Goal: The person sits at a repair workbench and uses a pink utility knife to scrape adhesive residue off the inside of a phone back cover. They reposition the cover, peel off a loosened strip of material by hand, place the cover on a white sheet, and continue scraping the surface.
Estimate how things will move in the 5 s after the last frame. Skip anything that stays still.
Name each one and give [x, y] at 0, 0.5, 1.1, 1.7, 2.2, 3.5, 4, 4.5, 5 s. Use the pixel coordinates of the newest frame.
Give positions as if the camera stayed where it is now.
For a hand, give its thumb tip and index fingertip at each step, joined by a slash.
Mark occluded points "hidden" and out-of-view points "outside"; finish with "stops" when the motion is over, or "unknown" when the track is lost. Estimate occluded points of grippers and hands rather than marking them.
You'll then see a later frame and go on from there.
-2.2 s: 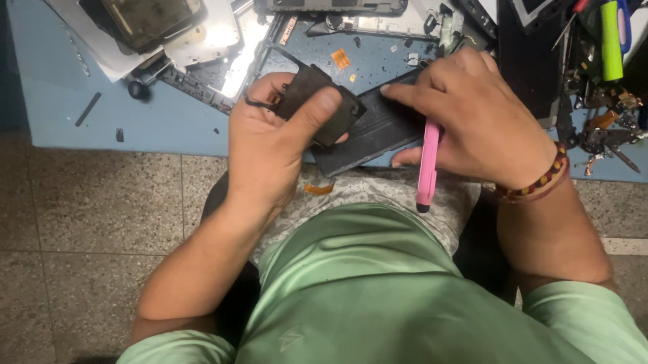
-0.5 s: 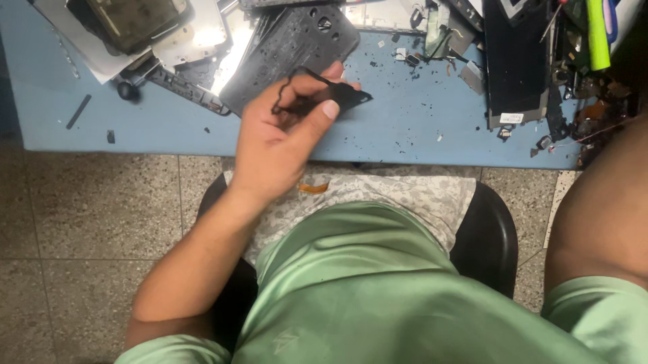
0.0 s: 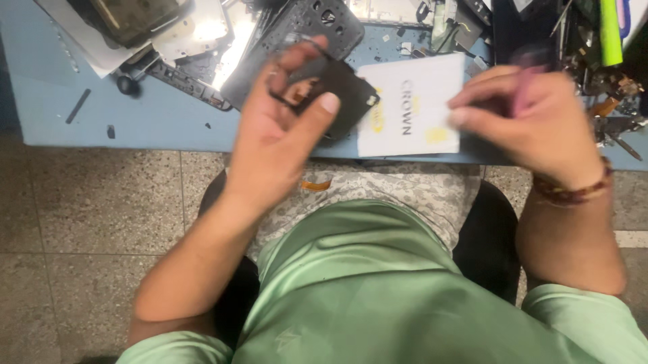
pink utility knife: [524, 86] [499, 92] [551, 144] [472, 180] [478, 172] [466, 163] [467, 155] [466, 155] [461, 164]
small black square plate with cable: [339, 96] [395, 104] [389, 104] [402, 111] stops
left hand: [330, 103]/[314, 44] [398, 135]/[368, 49] [376, 166]/[381, 132] [377, 170]/[393, 141] stops
right hand: [479, 105]/[485, 93] [467, 111]/[474, 91] [521, 141]/[513, 132] [427, 165]/[440, 159] [435, 165]/[447, 160] [426, 148]/[437, 139] [423, 147]/[434, 138] [431, 149]/[437, 140] [428, 149]/[437, 140]

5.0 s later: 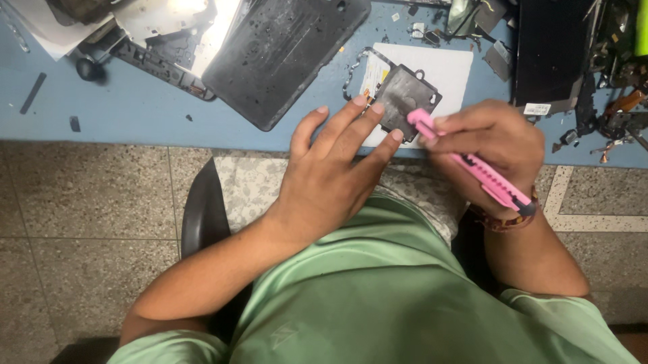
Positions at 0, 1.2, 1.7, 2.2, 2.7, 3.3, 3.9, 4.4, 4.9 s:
pink utility knife: [468, 160] [464, 164] [515, 161] [534, 148] [546, 141] [535, 149] [518, 153] [504, 165] [483, 160]
small black square plate with cable: [405, 102] [406, 103] [402, 104] [400, 109] [425, 95] [415, 102] [406, 105] [405, 97] [407, 95]
left hand: [379, 166]/[397, 137] [376, 168]/[390, 135] [383, 160]/[390, 129] [388, 154]/[401, 108] [411, 113]/[416, 80] [404, 120]/[414, 66] [382, 160]/[400, 127] [393, 157]/[393, 125] [396, 158]/[393, 124]
right hand: [433, 143]/[443, 133] [427, 153]/[434, 143] [459, 133]/[471, 132] [491, 123]/[499, 117] [506, 113]/[514, 106] [495, 120]/[505, 115] [476, 121]/[492, 126] [454, 131]/[476, 137] [437, 134]/[456, 130]

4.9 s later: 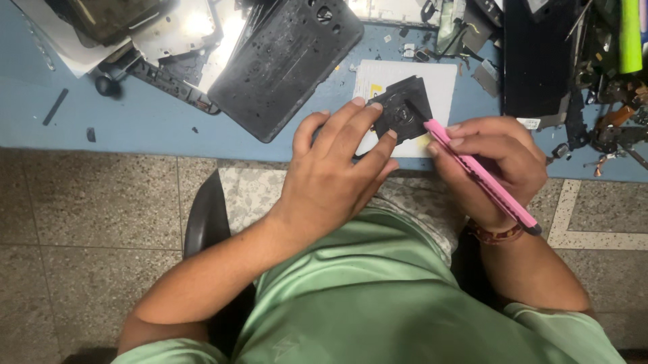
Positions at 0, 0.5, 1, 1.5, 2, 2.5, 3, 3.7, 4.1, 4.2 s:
pink utility knife: [478, 172] [443, 181] [442, 183] [446, 182] [451, 181] [451, 185] [449, 183] [456, 180] stops
left hand: [393, 170]/[389, 137] [392, 167]/[390, 137] [392, 168]/[392, 138] [393, 165]/[393, 138] [394, 168]/[393, 138] [391, 162]/[394, 133] [387, 155]/[395, 135] stops
right hand: [432, 147]/[451, 143] [410, 167]/[417, 159] [411, 167]/[417, 158] [412, 160]/[422, 155] [414, 165]/[423, 160] [402, 167]/[422, 163] [404, 152]/[421, 162] [405, 150]/[425, 158] stops

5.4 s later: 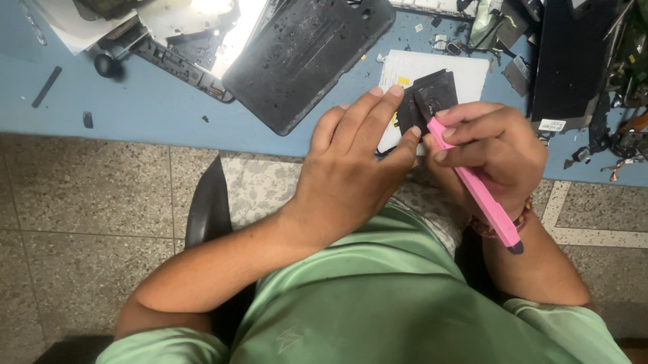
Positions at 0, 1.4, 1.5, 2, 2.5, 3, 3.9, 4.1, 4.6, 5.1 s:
pink utility knife: [471, 181] [462, 179] [464, 176] [464, 180] [472, 179] [476, 178] [468, 171] [473, 178] [507, 174] [477, 145]
left hand: [401, 152]/[412, 131] [406, 156]/[413, 128] [410, 161]/[414, 130] [406, 155]/[411, 129] [409, 158]/[413, 128] stops
right hand: [421, 144]/[444, 156] [420, 138]/[441, 152] [422, 136]/[444, 152] [417, 137]/[437, 152] [421, 140]/[442, 151] [422, 140]/[447, 149] [421, 133]/[443, 144] [424, 136]/[448, 148] [461, 122]/[476, 126] [435, 97]/[446, 81]

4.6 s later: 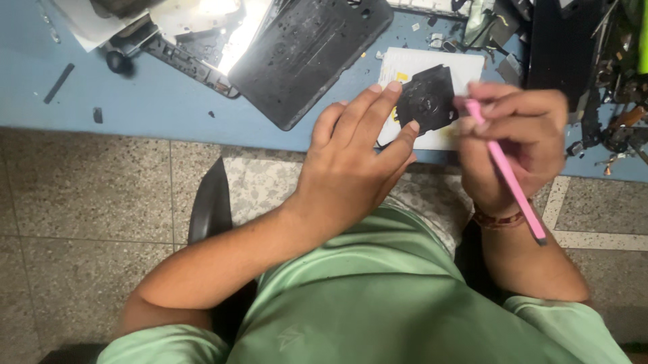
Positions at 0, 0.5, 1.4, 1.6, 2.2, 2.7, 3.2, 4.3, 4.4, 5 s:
pink utility knife: [503, 167] [474, 140] [585, 131] [524, 167] [460, 167] [472, 165] stops
right hand: [458, 117]/[473, 120] [432, 95]/[442, 79] [536, 88]/[530, 74] [476, 136]/[488, 125] [420, 140]/[436, 135] [424, 133]/[442, 129] [426, 134]/[444, 130] [424, 134]/[444, 131] [425, 131]/[443, 129] [429, 129]/[444, 129]

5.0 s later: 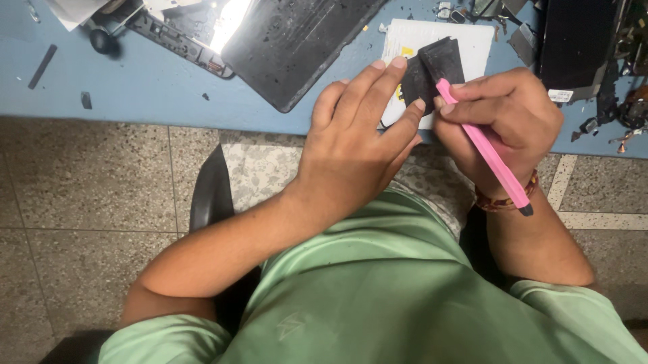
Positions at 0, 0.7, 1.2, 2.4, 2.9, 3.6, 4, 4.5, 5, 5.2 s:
pink utility knife: [481, 143] [484, 141] [481, 141] [479, 146] [479, 146] [455, 117] [428, 108] [430, 102] [546, 130] [507, 149]
small black square plate with cable: [433, 74] [433, 74] [432, 75] [431, 76] [432, 74] [421, 82] [416, 81] [414, 80] [433, 79] [431, 78]
right hand: [434, 109]/[450, 108] [434, 104]/[453, 106] [434, 105]/[454, 107] [429, 111]/[450, 112] [438, 108]/[457, 109] [439, 67]/[439, 56] [427, 54]/[440, 54] [434, 57]/[452, 58] [495, 61]/[514, 57] [455, 100]/[478, 99]

